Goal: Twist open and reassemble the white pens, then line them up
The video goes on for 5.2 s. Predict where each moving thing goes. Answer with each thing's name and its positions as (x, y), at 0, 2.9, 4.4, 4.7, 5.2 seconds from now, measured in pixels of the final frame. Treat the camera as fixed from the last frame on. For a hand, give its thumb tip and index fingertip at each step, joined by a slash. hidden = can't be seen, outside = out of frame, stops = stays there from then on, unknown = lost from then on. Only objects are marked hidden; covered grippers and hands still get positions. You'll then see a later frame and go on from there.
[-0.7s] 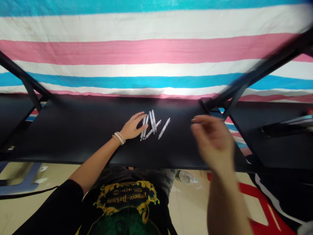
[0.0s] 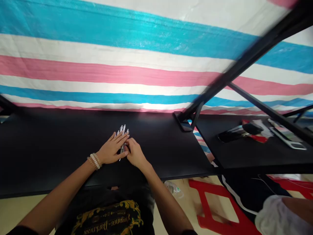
white pen with grey grip: (142, 141) (142, 141) (121, 138) (121, 134) (123, 135)
white pen with grey grip: (132, 139) (132, 139) (132, 139) (132, 139) (115, 145)
white pen with grey grip: hidden hidden (108, 134) (108, 135) (111, 144)
white pen with grey grip: hidden hidden (103, 134) (102, 135) (107, 144)
white pen with grey grip: hidden hidden (100, 137) (100, 139) (105, 148)
white pen with grey grip: hidden hidden (94, 136) (95, 139) (101, 148)
left hand: (126, 153)/(130, 136) (126, 155)/(127, 136) (117, 160)/(120, 145) (113, 147)/(113, 135) (117, 141)/(117, 130)
right hand: (127, 147)/(124, 144) (187, 124)/(189, 124) (122, 144)/(121, 141) (124, 141)/(124, 139) (125, 140)/(127, 139)

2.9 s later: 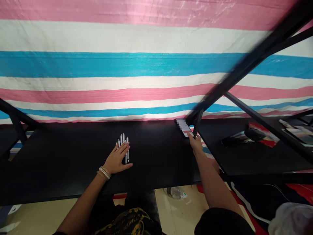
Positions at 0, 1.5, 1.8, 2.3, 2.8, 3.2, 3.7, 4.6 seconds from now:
white pen with grey grip: (128, 149) (126, 148) (126, 145) (127, 145) (123, 146) (116, 145) stops
white pen with grey grip: hidden (115, 147) (115, 149) (119, 156) stops
white pen with grey grip: hidden (112, 148) (112, 151) (116, 157) stops
white pen with grey grip: hidden (109, 150) (110, 154) (114, 161) stops
white pen with grey grip: hidden (105, 152) (107, 156) (111, 163) stops
left hand: (131, 164)/(132, 146) (123, 169)/(126, 155) (120, 157)/(119, 146) (123, 151)/(122, 141) (122, 151)/(123, 142) (111, 142)/(114, 140) (111, 142)/(112, 142) (110, 141)/(111, 141)
right hand: (189, 132)/(191, 131) (127, 154)/(126, 151) (129, 151)/(129, 149) (130, 150)/(131, 148) (128, 151)/(127, 149) (124, 147)/(121, 146) (124, 146)/(121, 145) (125, 145)/(123, 143)

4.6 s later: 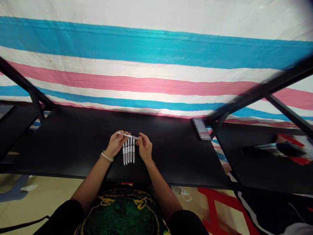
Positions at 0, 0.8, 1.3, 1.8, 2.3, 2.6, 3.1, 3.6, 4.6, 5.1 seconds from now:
white pen with grey grip: (128, 136) (123, 133) (127, 136) (128, 136) (127, 135) (128, 136) (128, 137) (118, 143) (143, 138) (149, 142)
left hand: (123, 132)/(124, 133) (118, 130)/(120, 131) (123, 132)/(124, 132) (124, 133)/(125, 132) (123, 132)/(124, 132) (123, 132)/(124, 132) (124, 132)/(125, 133) (108, 131)/(109, 136) (128, 132)/(131, 128) (132, 146)/(134, 137)
right hand: (139, 138)/(136, 136) (145, 138)/(140, 137) (139, 139)/(135, 137) (137, 140)/(135, 139) (138, 139)/(137, 136) (137, 138)/(138, 137) (137, 139)/(136, 138) (141, 137)/(140, 136) (142, 143)/(143, 138) (132, 154)/(131, 152)

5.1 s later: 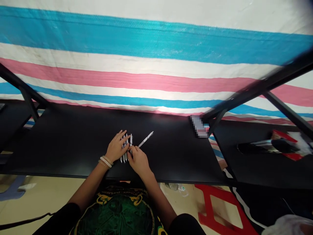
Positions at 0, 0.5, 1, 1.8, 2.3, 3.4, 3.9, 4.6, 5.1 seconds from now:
white pen with grey grip: (145, 140) (145, 140) (152, 137) (155, 144) stops
white pen with grey grip: (131, 144) (132, 143) (125, 150) (124, 145) (124, 145) (114, 138) (124, 143) (122, 144) (113, 148)
left hand: (128, 144)/(131, 135) (126, 140)/(124, 132) (125, 142)/(124, 135) (120, 138)/(121, 134) (118, 139)/(118, 135) (109, 134)/(109, 133) (117, 137)/(116, 134) (115, 137)/(115, 134) (107, 134)/(113, 135)
right hand: (129, 152)/(128, 150) (131, 153)/(130, 151) (151, 139)/(150, 134) (131, 152)/(125, 153) (133, 152)/(131, 149) (137, 147)/(133, 142) (132, 148)/(132, 139) (131, 149)/(131, 144) (126, 153)/(127, 146)

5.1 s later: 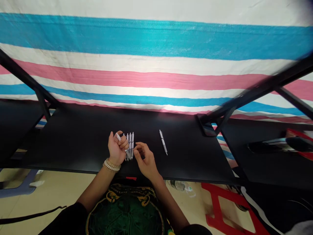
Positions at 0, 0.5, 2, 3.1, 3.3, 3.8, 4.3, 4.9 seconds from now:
white pen with grey grip: (123, 144) (125, 149) (158, 144) stops
white pen with grey grip: (133, 145) (133, 145) (133, 145) (131, 141) (131, 142) (131, 141) (126, 138) (131, 142)
left hand: (117, 132)/(122, 132) (117, 133)/(120, 133) (131, 145)/(133, 140) (124, 135)/(125, 133) (123, 135)/(125, 133) (126, 135)/(127, 134) (121, 133)/(122, 132) (125, 135)/(126, 133)
right hand: (136, 150)/(136, 144) (140, 147)/(139, 143) (137, 153)/(135, 148) (138, 150)/(139, 144) (138, 150)/(136, 145) (140, 148)/(136, 143) (145, 147)/(138, 141) (143, 149)/(139, 141)

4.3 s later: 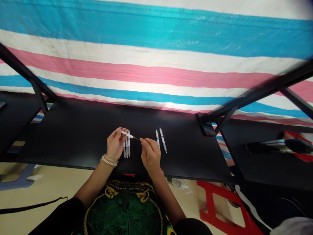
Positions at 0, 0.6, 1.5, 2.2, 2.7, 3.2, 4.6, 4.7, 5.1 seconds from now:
white pen with grey grip: (128, 134) (132, 138) (134, 141) (133, 142) (133, 143) (130, 145) (155, 146) stops
white pen with grey grip: (129, 144) (129, 144) (129, 144) (129, 144) (129, 144) (129, 144) (129, 144) (129, 144) (136, 141)
left hand: (121, 129)/(122, 129) (124, 131)/(125, 130) (125, 133)/(125, 132) (122, 134)/(124, 132) (123, 134)/(125, 133) (123, 132)/(125, 133) (128, 140)/(128, 134) (129, 142)/(128, 136) (128, 138)/(125, 133)
right hand: (145, 145)/(138, 138) (142, 146)/(139, 138) (144, 148)/(141, 141) (141, 148)/(140, 144) (140, 149)/(138, 144) (135, 152)/(133, 148) (135, 151)/(134, 146) (130, 150)/(129, 148) (135, 152)/(135, 151)

